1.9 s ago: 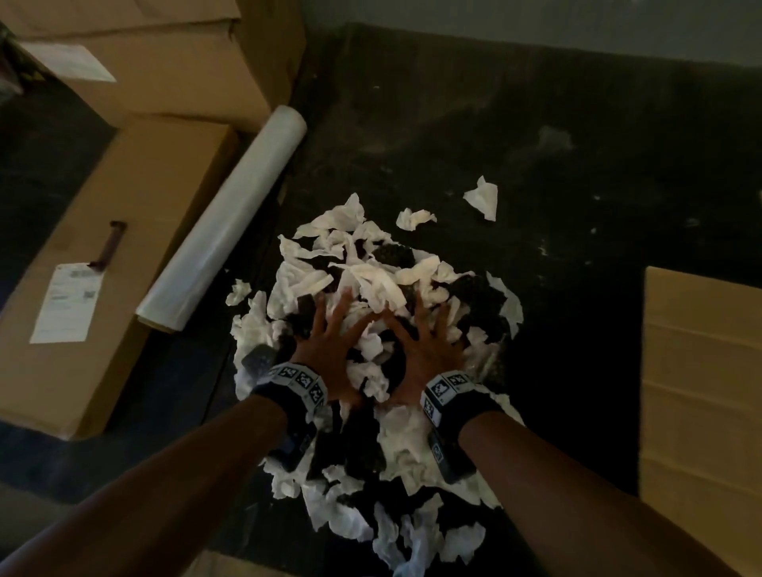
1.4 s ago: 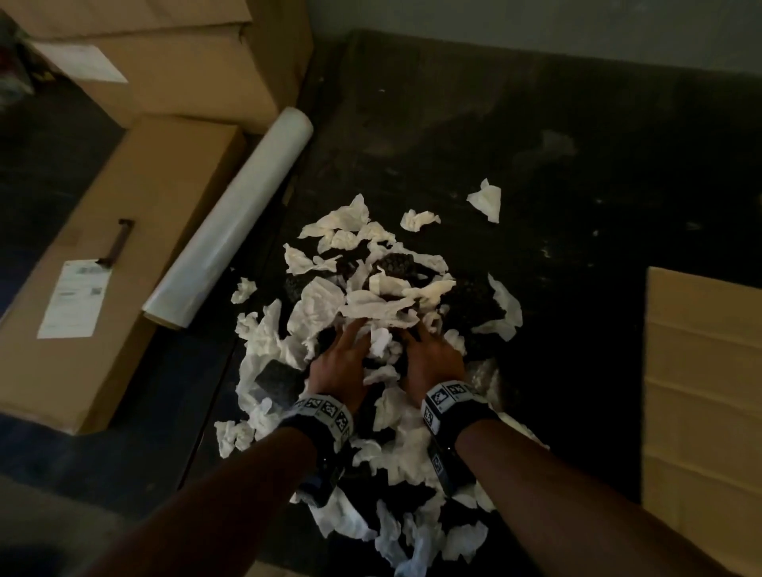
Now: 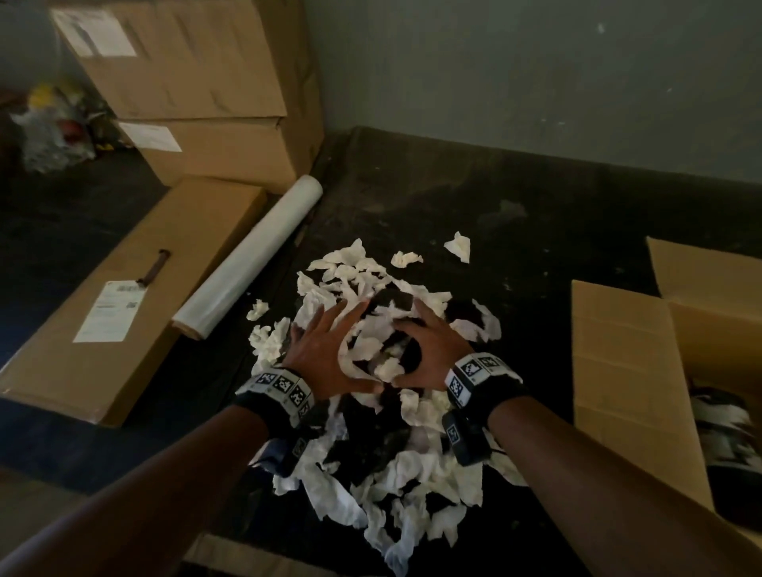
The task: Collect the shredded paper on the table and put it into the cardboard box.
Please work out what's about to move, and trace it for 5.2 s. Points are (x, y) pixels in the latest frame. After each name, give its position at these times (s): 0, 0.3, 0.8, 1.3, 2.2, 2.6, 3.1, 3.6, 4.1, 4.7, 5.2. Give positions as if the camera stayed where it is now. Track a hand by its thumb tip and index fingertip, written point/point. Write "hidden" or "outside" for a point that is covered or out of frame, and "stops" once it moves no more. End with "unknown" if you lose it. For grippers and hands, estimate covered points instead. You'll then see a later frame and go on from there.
bunch of black and white shredded paper: (379, 335) (378, 343) (378, 343) (377, 351) (385, 341) (391, 311) (446, 234) outside outside (757, 416) (689, 424)
left hand: (382, 387)/(364, 300) (369, 391)/(342, 306) (378, 401)/(375, 302) (378, 404)/(370, 323) (374, 369)/(384, 326) (391, 342)/(393, 293) (446, 293)/(455, 214) outside outside outside outside/(754, 384)
right hand: (393, 385)/(394, 322) (401, 368)/(452, 315) (394, 408)/(406, 308) (384, 400)/(386, 318) (387, 370)/(398, 320) (389, 347)/(404, 295) (449, 287)/(472, 213) outside outside outside outside

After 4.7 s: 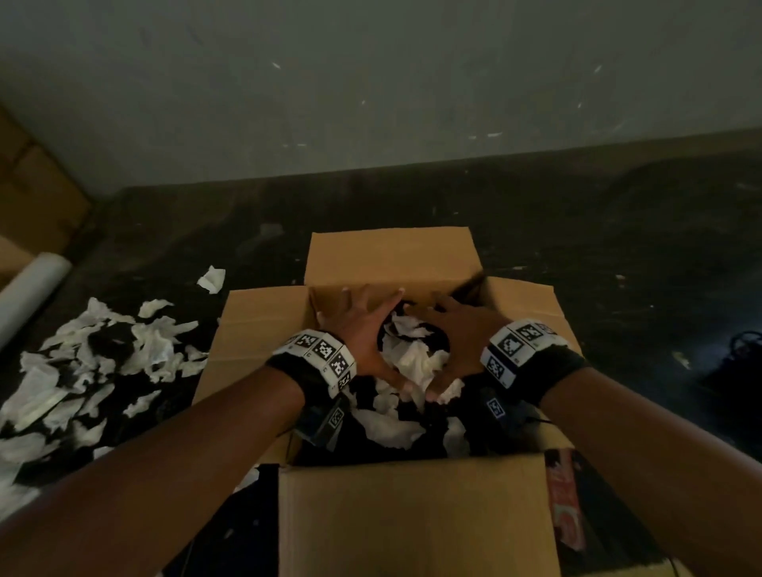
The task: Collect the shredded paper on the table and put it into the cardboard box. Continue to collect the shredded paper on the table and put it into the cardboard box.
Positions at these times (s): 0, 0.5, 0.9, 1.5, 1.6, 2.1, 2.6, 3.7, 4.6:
bunch of black and white shredded paper: (413, 357) (407, 377) (403, 363) (432, 360) (432, 360) (432, 360) (432, 360) hidden hidden
bunch of black and white shredded paper: (89, 375) (89, 375) (89, 375) (89, 375) (89, 375) (89, 375) (85, 448) (94, 428) (121, 393)
left hand: (406, 390)/(401, 291) (410, 422)/(399, 332) (397, 384)/(392, 301) (132, 438)/(100, 364) (85, 476)/(52, 399) outside (75, 509)/(63, 444) (24, 403)/outside (80, 316)/(69, 299)
right hand: (431, 400)/(406, 305) (407, 409)/(406, 330) (396, 371)/(399, 308) (144, 420)/(136, 344) (79, 457)/(76, 369) outside/(140, 446) (68, 536)/(99, 435) (104, 396)/(135, 355) (150, 292)/(184, 266)

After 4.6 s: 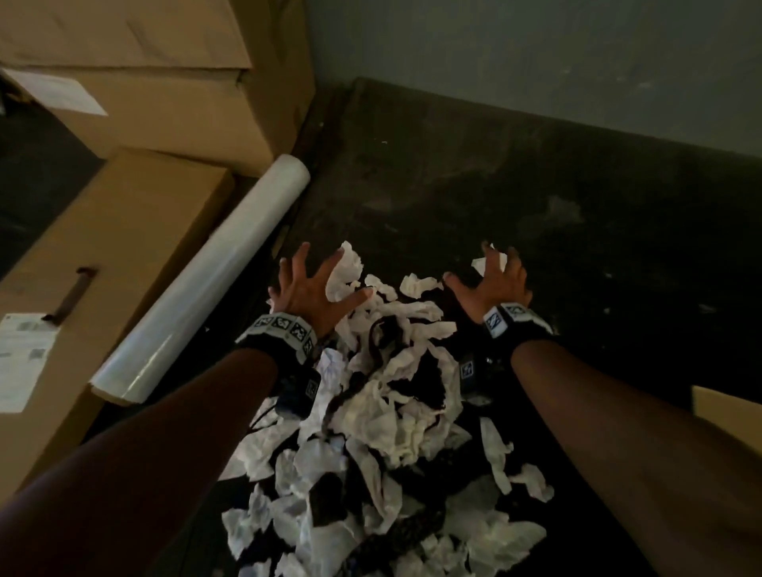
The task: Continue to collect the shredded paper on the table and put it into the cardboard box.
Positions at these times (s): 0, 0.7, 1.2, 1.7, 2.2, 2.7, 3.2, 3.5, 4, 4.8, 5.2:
bunch of black and white shredded paper: (381, 399) (367, 418) (374, 411) (356, 507) outside outside (359, 539) (367, 510) (374, 487) (628, 543) outside
left hand: (370, 290)/(342, 249) (365, 420)/(372, 323) (377, 378)/(374, 328) outside/(370, 472) outside/(334, 487) outside/(335, 511) outside/(355, 467) (388, 571)/(358, 468) (370, 536)/(364, 471) outside/(632, 524) outside
right hand: (444, 275)/(484, 246) (362, 404)/(377, 321) (376, 371)/(375, 329) (373, 549)/(374, 465) outside/(360, 518) outside/(367, 529) outside/(378, 476) (375, 546)/(380, 464) (404, 508)/(391, 461) (652, 570)/(671, 478) outside

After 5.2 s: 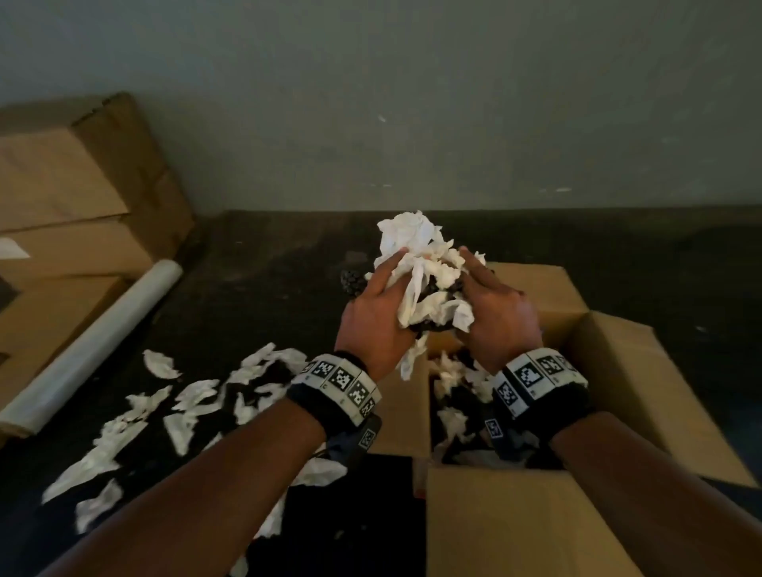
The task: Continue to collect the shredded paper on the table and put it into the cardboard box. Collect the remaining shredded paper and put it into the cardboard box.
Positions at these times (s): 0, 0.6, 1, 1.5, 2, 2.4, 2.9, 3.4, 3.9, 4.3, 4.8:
bunch of black and white shredded paper: (423, 280) (538, 371) (522, 386) (516, 389) (499, 397) (499, 397) (499, 397) hidden hidden hidden hidden
bunch of white paper scraps: (190, 416) (190, 416) (190, 416) (190, 416) (190, 416) (190, 416) (190, 416) (211, 452) (177, 442) (177, 442) (193, 420)
left hand: (431, 312)/(424, 265) (550, 404)/(515, 311) (537, 426)/(516, 331) (539, 431)/(516, 345) (522, 362)/(508, 289) (342, 422)/(326, 348) outside/(142, 499) (168, 546)/(177, 465) outside/(142, 523) (160, 558)/(167, 502) (148, 466)/(114, 429)
right hand: (442, 301)/(442, 261) (553, 420)/(538, 324) (540, 415)/(517, 332) (531, 417)/(521, 344) (534, 364)/(535, 299) (344, 414)/(344, 338) outside/(209, 462) (192, 522)/(205, 455) outside/(174, 563) (209, 545)/(199, 509) (251, 458)/(296, 407)

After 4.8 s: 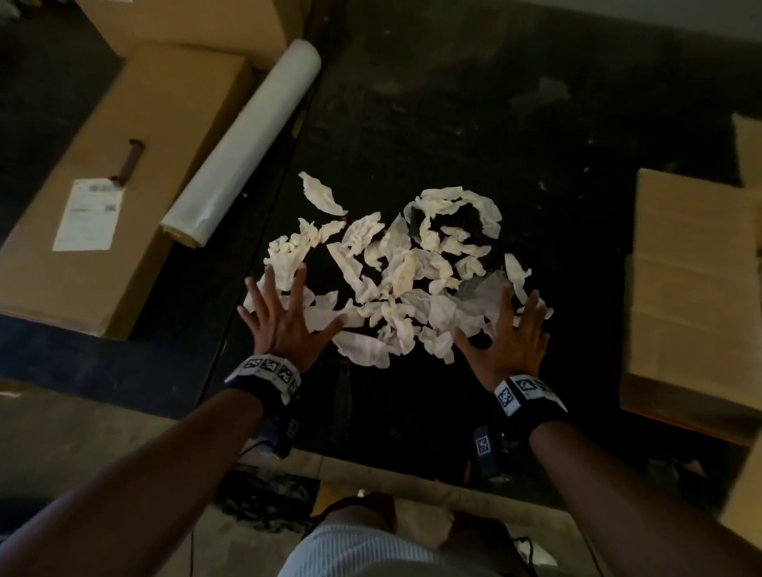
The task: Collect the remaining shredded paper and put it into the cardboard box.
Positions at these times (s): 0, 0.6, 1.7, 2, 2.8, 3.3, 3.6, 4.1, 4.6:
bunch of white paper scraps: (399, 280) (389, 269) (396, 270) (398, 308) (394, 322) (390, 338) (391, 334) (393, 316) (391, 315)
left hand: (347, 316)/(301, 266) (364, 259)/(339, 213) (383, 242)/(390, 196) (393, 328)/(395, 275) (369, 308)/(331, 266) (353, 418)/(337, 332) (386, 472)/(384, 389) (401, 412)/(394, 345) (399, 376)/(385, 272)
right hand: (452, 332)/(506, 288) (428, 277)/(453, 242) (408, 240)/(403, 199) (411, 330)/(409, 279) (433, 325)/(466, 283) (439, 432)/(456, 354) (395, 454)/(408, 378) (418, 408)/(431, 348) (398, 378)/(411, 270)

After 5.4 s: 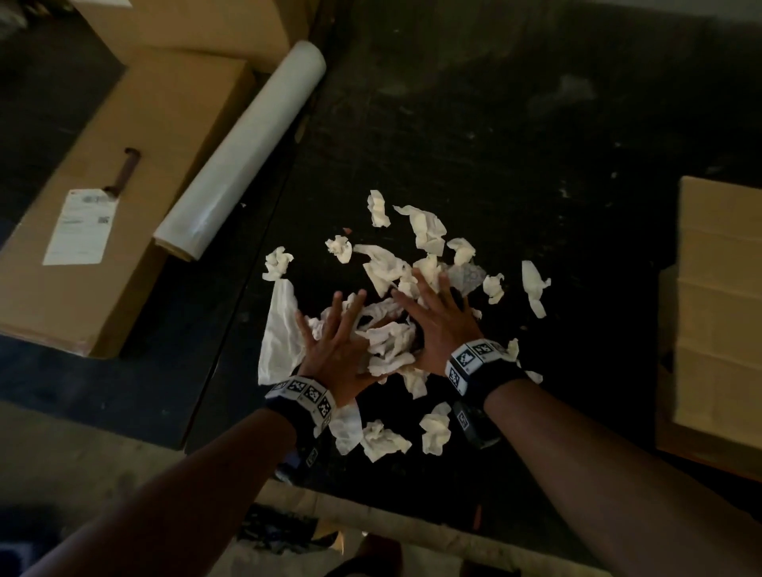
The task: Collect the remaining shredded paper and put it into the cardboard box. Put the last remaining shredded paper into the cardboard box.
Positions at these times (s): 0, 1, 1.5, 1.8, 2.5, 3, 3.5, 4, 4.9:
bunch of white paper scraps: (389, 335) (401, 321) (392, 303) (402, 278) outside outside outside outside outside
left hand: (392, 376)/(375, 355) (346, 335)/(359, 295) (332, 321)/(358, 276) (325, 291)/(361, 235) (758, 179)/outside outside outside outside (487, 443)/(441, 361)
right hand: (393, 369)/(395, 288) (418, 337)/(415, 302) (414, 320)/(409, 282) (436, 295)/(421, 246) outside outside outside outside (531, 442)/(509, 367)

